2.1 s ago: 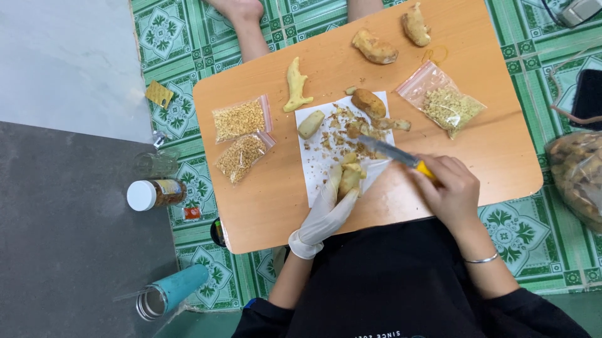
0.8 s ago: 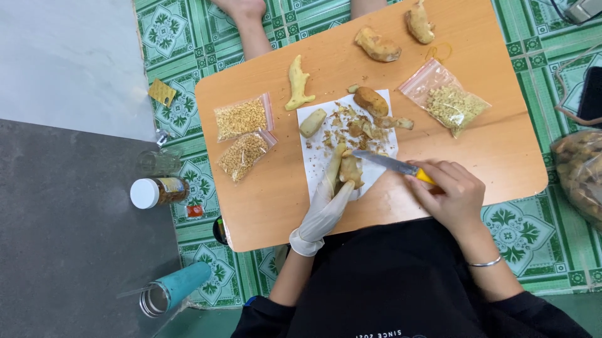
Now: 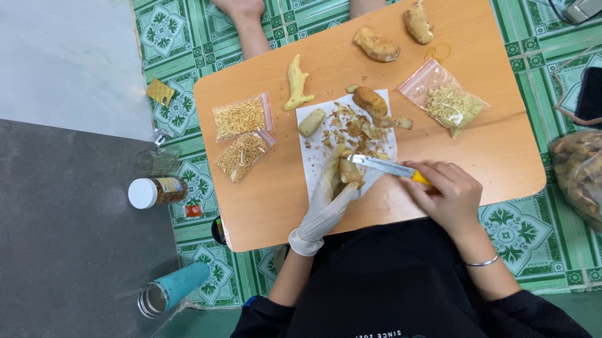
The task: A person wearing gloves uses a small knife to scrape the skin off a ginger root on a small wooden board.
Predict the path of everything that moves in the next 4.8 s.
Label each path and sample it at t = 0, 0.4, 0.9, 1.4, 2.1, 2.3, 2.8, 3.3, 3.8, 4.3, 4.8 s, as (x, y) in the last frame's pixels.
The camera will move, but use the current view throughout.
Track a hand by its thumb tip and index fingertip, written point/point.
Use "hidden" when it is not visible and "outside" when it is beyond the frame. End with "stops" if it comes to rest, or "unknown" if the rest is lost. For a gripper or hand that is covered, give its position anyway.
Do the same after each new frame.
small knife with yellow handle: (394, 169) (393, 171) (406, 163) (403, 166) (427, 171) (431, 182) (440, 192) (474, 197) (450, 196) (437, 184) (461, 194)
partly peeled knobby ginger root: (349, 171) (351, 172) (353, 172) (355, 172) (364, 197) (374, 206) (372, 204) (364, 200) (364, 192) (360, 187) (358, 185)
left hand: (355, 185)/(341, 148) (355, 187)/(342, 151) (357, 188)/(344, 148) (357, 188)/(344, 149) (362, 208)/(378, 189) (373, 215)/(385, 195) (369, 215)/(382, 195) (361, 210)/(378, 192) (365, 203)/(373, 180) (362, 196)/(368, 177) (358, 195)/(364, 174)
right hand: (405, 176)/(411, 165) (405, 179)/(410, 169) (414, 173)/(419, 162) (410, 174)/(420, 165) (444, 182)/(448, 175) (448, 192)/(448, 187) (453, 198)/(472, 205) (493, 204)/(509, 211) (468, 203)/(477, 213) (468, 216)/(453, 192) (489, 218)/(471, 189)

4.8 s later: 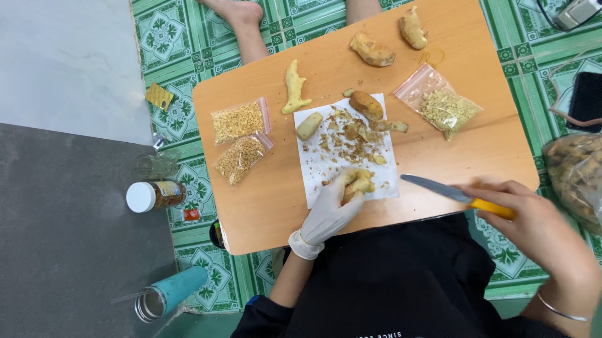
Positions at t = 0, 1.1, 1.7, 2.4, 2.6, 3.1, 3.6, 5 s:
small knife with yellow handle: (459, 195) (395, 185) (390, 179) (408, 182) (408, 182) (410, 180) (402, 186) (430, 174)
partly peeled knobby ginger root: (357, 187) (344, 184) (350, 178) (355, 178) (357, 179) (351, 175) (350, 178) (363, 200)
left hand: (357, 197)/(362, 176) (365, 204)/(346, 158) (364, 202)/(343, 157) (364, 200)/(341, 152) (363, 203)/(342, 152) (359, 199)/(338, 147) (349, 199)/(338, 152) (366, 216)/(376, 171)
right hand: (487, 219)/(469, 190) (401, 193)/(400, 183) (406, 192)/(405, 182) (414, 194)/(414, 183) (415, 193)/(415, 182) (424, 193)/(418, 180) (422, 198)/(417, 182) (457, 187)/(447, 185)

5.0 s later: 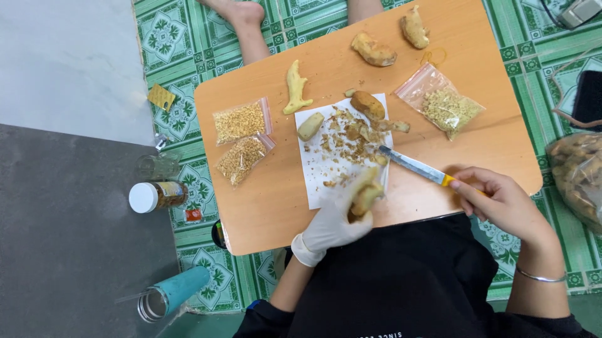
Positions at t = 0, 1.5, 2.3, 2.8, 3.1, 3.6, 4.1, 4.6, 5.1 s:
small knife with yellow handle: (431, 174) (414, 181) (420, 185) (421, 185) (420, 184) (441, 188) (476, 194) (438, 134) (439, 129)
partly peeled knobby ginger root: (363, 200) (376, 207) (377, 207) (376, 207) (377, 206) (374, 205) (361, 199) (349, 188) (347, 187)
left hand: (366, 216)/(376, 171) (374, 223)/(392, 192) (375, 223)/(393, 191) (375, 222)/(391, 192) (375, 222)/(392, 191) (372, 223)/(389, 190) (363, 217)/(369, 179) (356, 204)/(351, 163) (355, 200)/(345, 163)
right hand: (457, 187)/(448, 185) (444, 205)/(433, 180) (449, 206)/(442, 185) (452, 208)/(444, 190) (451, 205)/(451, 192) (470, 207)/(473, 195) (520, 218)/(515, 204) (449, 166)/(453, 142) (447, 158)/(455, 135)

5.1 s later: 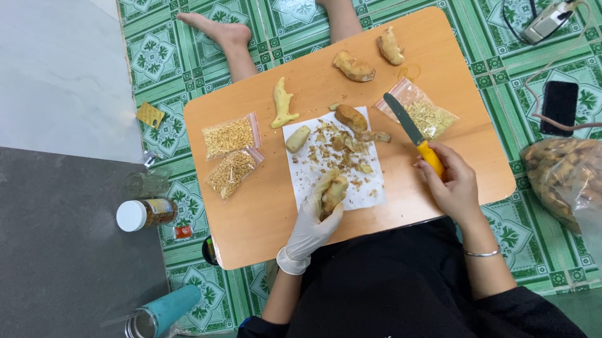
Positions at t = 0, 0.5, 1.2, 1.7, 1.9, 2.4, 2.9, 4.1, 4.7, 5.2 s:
small knife with yellow handle: (417, 137) (418, 136) (428, 142) (427, 142) (428, 141) (428, 141) (428, 142) (425, 142) stops
left hand: (341, 207)/(330, 172) (342, 207)/(333, 171) (341, 208)/(330, 171) (341, 206)/(332, 173) (340, 205)/(331, 171) (340, 204)/(332, 172) (339, 202)/(332, 172) (341, 204)/(337, 176) (339, 201)/(336, 174) (328, 198)/(320, 164)
right hand: (425, 165)/(431, 143) (426, 165)/(433, 142) (430, 166)/(426, 160) (430, 166)/(426, 162) (430, 166)/(427, 162) (430, 166)/(427, 161) (430, 165)/(426, 160) (429, 166)/(425, 160) (428, 166)/(424, 160) (427, 167)/(431, 154)

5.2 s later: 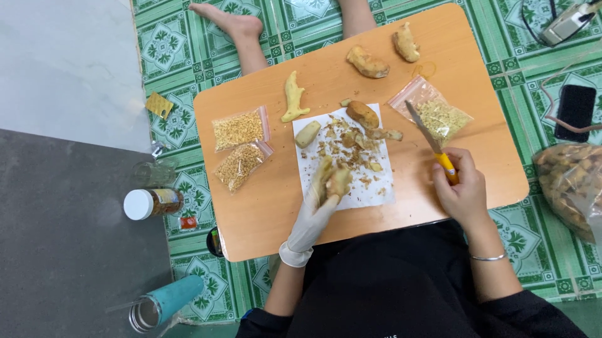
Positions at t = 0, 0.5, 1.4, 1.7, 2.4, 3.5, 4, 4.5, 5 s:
small knife with yellow handle: (434, 145) (373, 182) (365, 182) (367, 184) (386, 163) (385, 169) (392, 164) (391, 168) (363, 198)
partly peeled knobby ginger root: (337, 183) (331, 183) (332, 187) (329, 187) (341, 187) (337, 185) (343, 192) (331, 186) (322, 184)
left hand: (335, 194)/(329, 160) (336, 197)/(321, 164) (340, 196)/(333, 173) (338, 195)/(330, 169) (346, 198)/(345, 169) (343, 193)/(336, 168) (350, 202)/(336, 178) (322, 180)/(322, 160) (335, 195)/(318, 159)
right hand: (437, 166)/(441, 154) (387, 192)/(381, 182) (380, 194)/(380, 180) (385, 196)/(384, 184) (397, 181)/(399, 170) (400, 185)/(402, 175) (403, 182)/(409, 172) (401, 184)/(402, 172) (379, 205)/(380, 193)

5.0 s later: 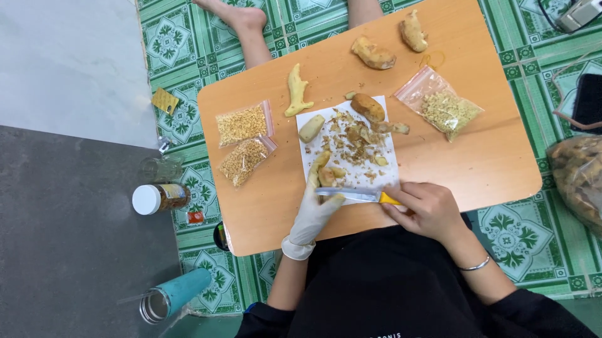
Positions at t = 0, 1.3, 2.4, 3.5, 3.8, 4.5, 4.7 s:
small knife with yellow handle: (370, 195) (368, 200) (365, 197) (372, 191) (372, 191) (392, 166) (381, 173)
partly peeled knobby ginger root: (327, 181) (328, 189) (332, 192) (331, 189) (330, 189) (335, 181) (342, 182)
left hand: (341, 192)/(323, 155) (355, 209)/(339, 165) (364, 207)/(353, 186) (354, 191)/(340, 175) (355, 192)/(340, 178) (348, 195)/(327, 147) (360, 203)/(339, 151)
right hand: (386, 202)/(387, 191) (384, 205)/(385, 194) (382, 201)/(382, 191) (388, 196)/(391, 187) (386, 195)/(389, 186) (407, 180)/(404, 169) (399, 185)/(392, 174)

